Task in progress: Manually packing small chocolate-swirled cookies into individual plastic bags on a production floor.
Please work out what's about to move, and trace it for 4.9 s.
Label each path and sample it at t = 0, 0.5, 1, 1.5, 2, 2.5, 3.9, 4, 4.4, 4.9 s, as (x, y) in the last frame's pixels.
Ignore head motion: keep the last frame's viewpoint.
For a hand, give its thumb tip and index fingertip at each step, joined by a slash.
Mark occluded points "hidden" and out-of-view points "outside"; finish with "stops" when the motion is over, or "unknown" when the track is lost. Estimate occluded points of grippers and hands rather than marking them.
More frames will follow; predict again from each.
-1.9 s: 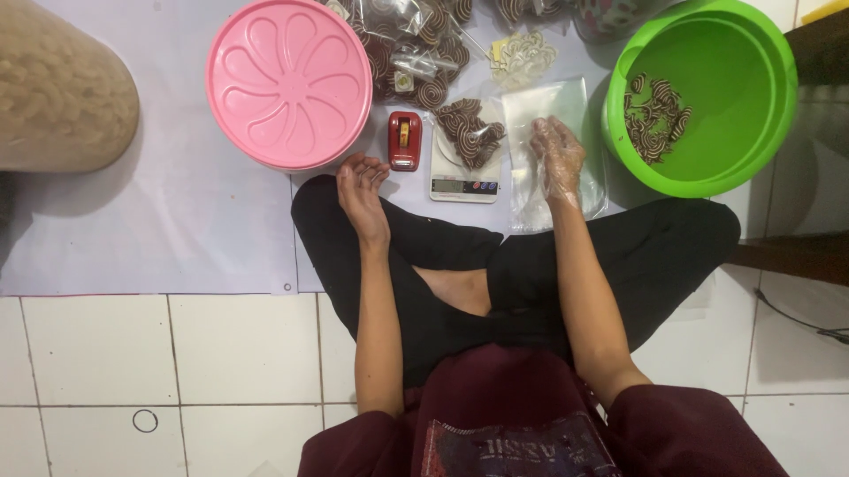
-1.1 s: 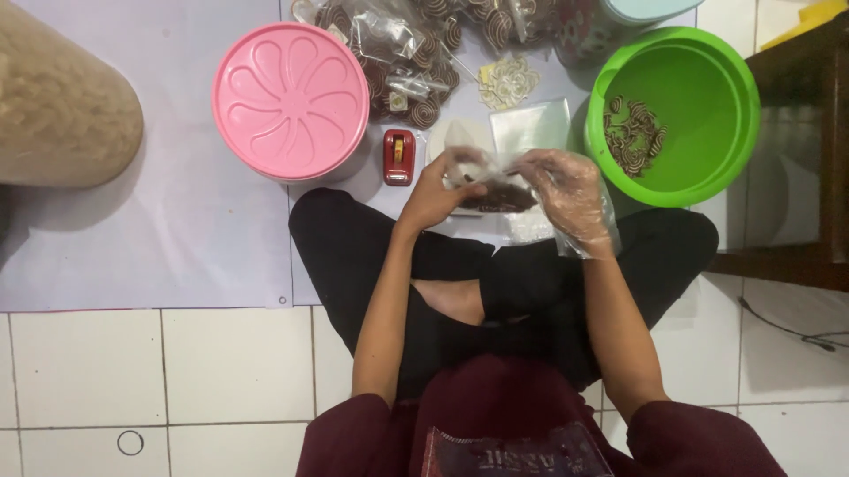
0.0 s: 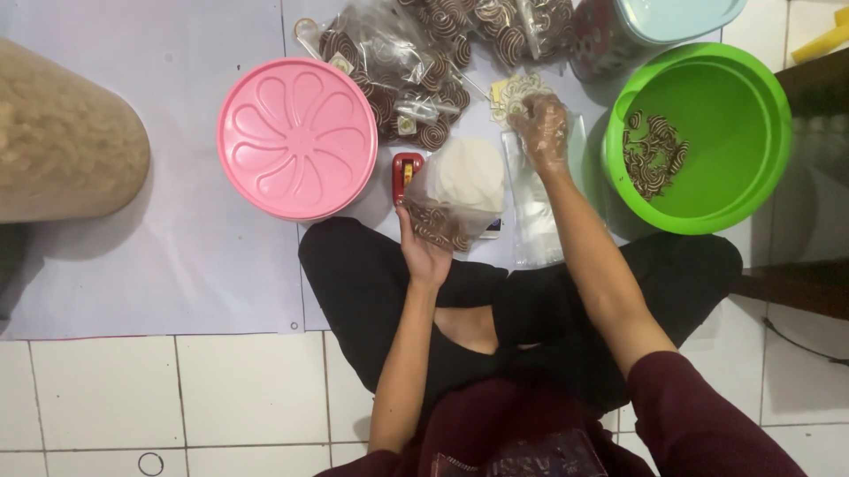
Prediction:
clear plastic bag of swirl cookies: (443, 219) (446, 214) (451, 217) (449, 219) (450, 222) (452, 220) (495, 248) (495, 253) (498, 279) (497, 294)
small yellow-white paper label: hidden (531, 123) (468, 215) (440, 215) (440, 218) (442, 208) (516, 237) (517, 251) (525, 285) (527, 302)
left hand: (397, 204)/(421, 189) (403, 208)/(433, 190) (405, 209)/(436, 190) (401, 210)/(432, 188) (446, 222)/(440, 192) (437, 219)/(442, 191) (478, 235)/(467, 235) (477, 235)/(472, 239) (477, 248)/(489, 244) (483, 259)/(496, 239)
right hand: (511, 118)/(522, 103) (543, 124)/(540, 118) (475, 212)/(468, 206) (506, 220)/(513, 175) (482, 227)/(480, 215) (492, 211)/(490, 202) (526, 218)/(519, 203) (528, 218)/(521, 212) (528, 246)/(521, 232) (538, 247)/(525, 224)

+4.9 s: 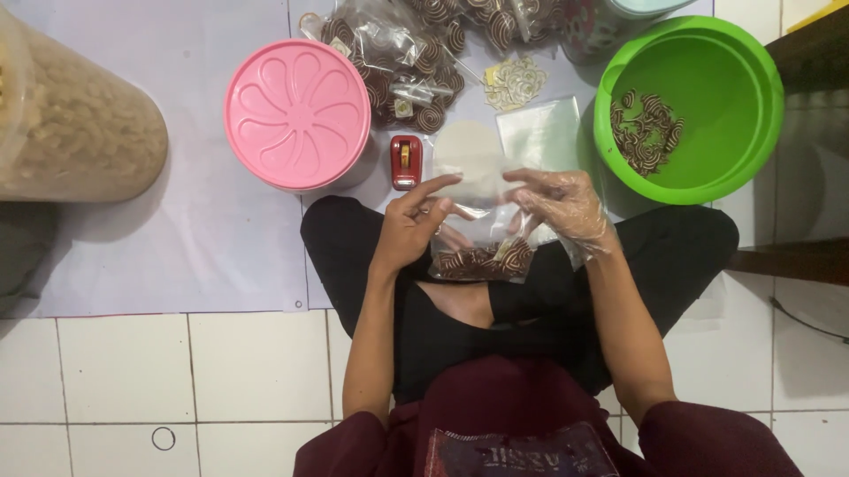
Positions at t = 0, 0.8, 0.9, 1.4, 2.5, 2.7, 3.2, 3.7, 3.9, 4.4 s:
clear plastic bag of swirl cookies: (480, 249) (484, 222) (483, 218) (485, 227) (484, 220) (482, 214) (489, 234) (491, 218) (493, 204) (491, 219)
small yellow-white paper label: (504, 249) hidden hidden hidden hidden hidden (505, 227) (505, 223) stops
left hand: (458, 202)/(472, 184) (455, 206)/(451, 188) (455, 202)/(448, 184) (455, 206)/(465, 189) (459, 205)/(460, 197) (461, 198)/(457, 197) (461, 207)/(477, 200) (471, 206)/(478, 196) (470, 201)/(475, 186) (459, 193)/(448, 198)
right hand: (516, 199)/(505, 180) (516, 217)/(515, 201) (504, 216)/(515, 196) (529, 206)/(525, 193) (515, 207)/(513, 198) (512, 205)/(506, 197) (522, 206)/(509, 196) (517, 200)/(513, 193) (524, 189)/(520, 178) (528, 188)/(523, 189)

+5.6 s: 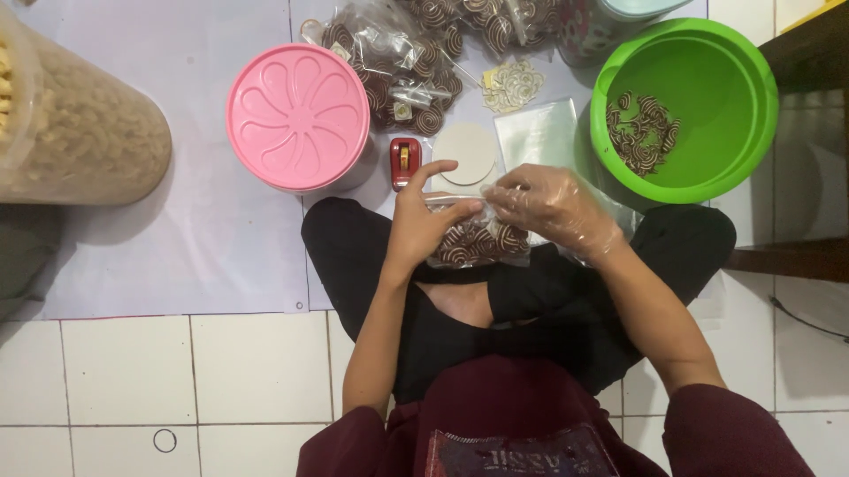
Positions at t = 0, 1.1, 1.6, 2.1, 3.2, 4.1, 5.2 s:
clear plastic bag of swirl cookies: (479, 237) (471, 244) (446, 247) (421, 225) (428, 225) (432, 225) (438, 226)
left hand: (481, 208)/(453, 162) (457, 218)/(453, 204) (433, 221)/(426, 213) (398, 178)/(400, 180) (399, 201)/(393, 197) (397, 194)/(394, 194) (428, 220)/(423, 231)
right hand: (492, 207)/(489, 194) (468, 211)/(467, 204) (439, 219)/(437, 212) (418, 211)/(402, 174) (415, 218)/(403, 174) (424, 207)/(413, 171) (431, 224)/(425, 182)

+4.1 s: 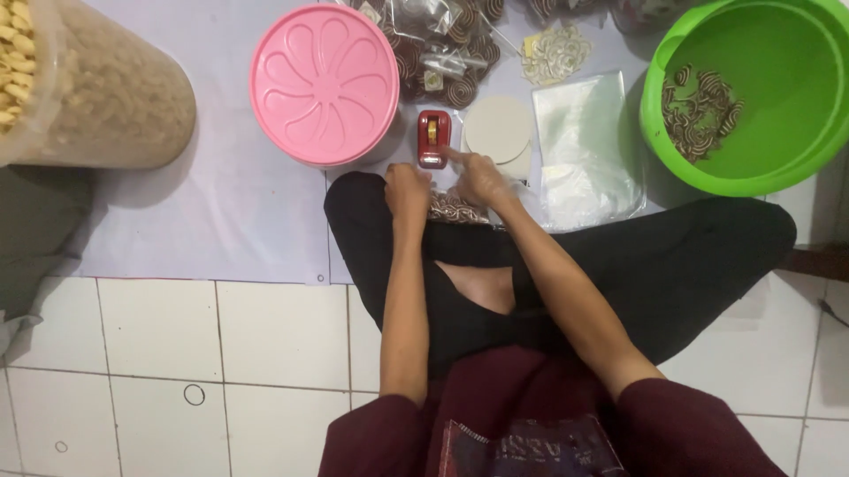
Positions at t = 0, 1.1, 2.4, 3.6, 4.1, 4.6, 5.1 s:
clear plastic bag of swirl cookies: (456, 207) (463, 212) (485, 232) (503, 224) (504, 212) (495, 170) (459, 3)
small yellow-white paper label: hidden hidden hidden hidden (507, 211) (488, 161) hidden
left hand: (421, 173)/(418, 173) (452, 205)/(447, 216) (477, 225)/(479, 216) (499, 238)/(494, 212) (489, 207)/(487, 196) (472, 168)/(461, 159) (398, 199)/(398, 191)
right hand: (449, 188)/(439, 148) (456, 210)/(452, 165) (482, 226)/(488, 186) (502, 213)/(522, 186) (531, 234)/(542, 136) (483, 175)/(503, 145) outside

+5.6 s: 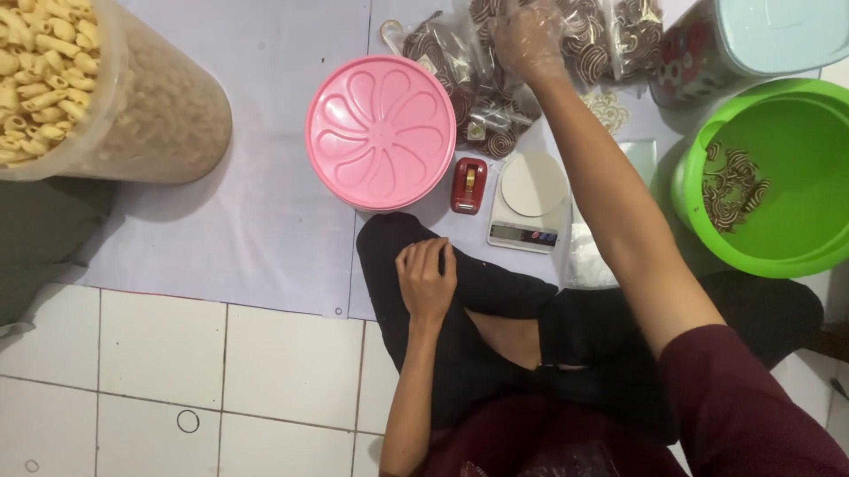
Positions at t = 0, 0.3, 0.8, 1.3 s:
left hand: (445, 244)/(445, 240) (449, 244)/(448, 241) (465, 248)/(447, 232) (576, 255)/(572, 247)
right hand: (492, 17)/(508, 29) (501, 21)/(511, 35) (555, 162)/(554, 155) (574, 258)/(588, 231)

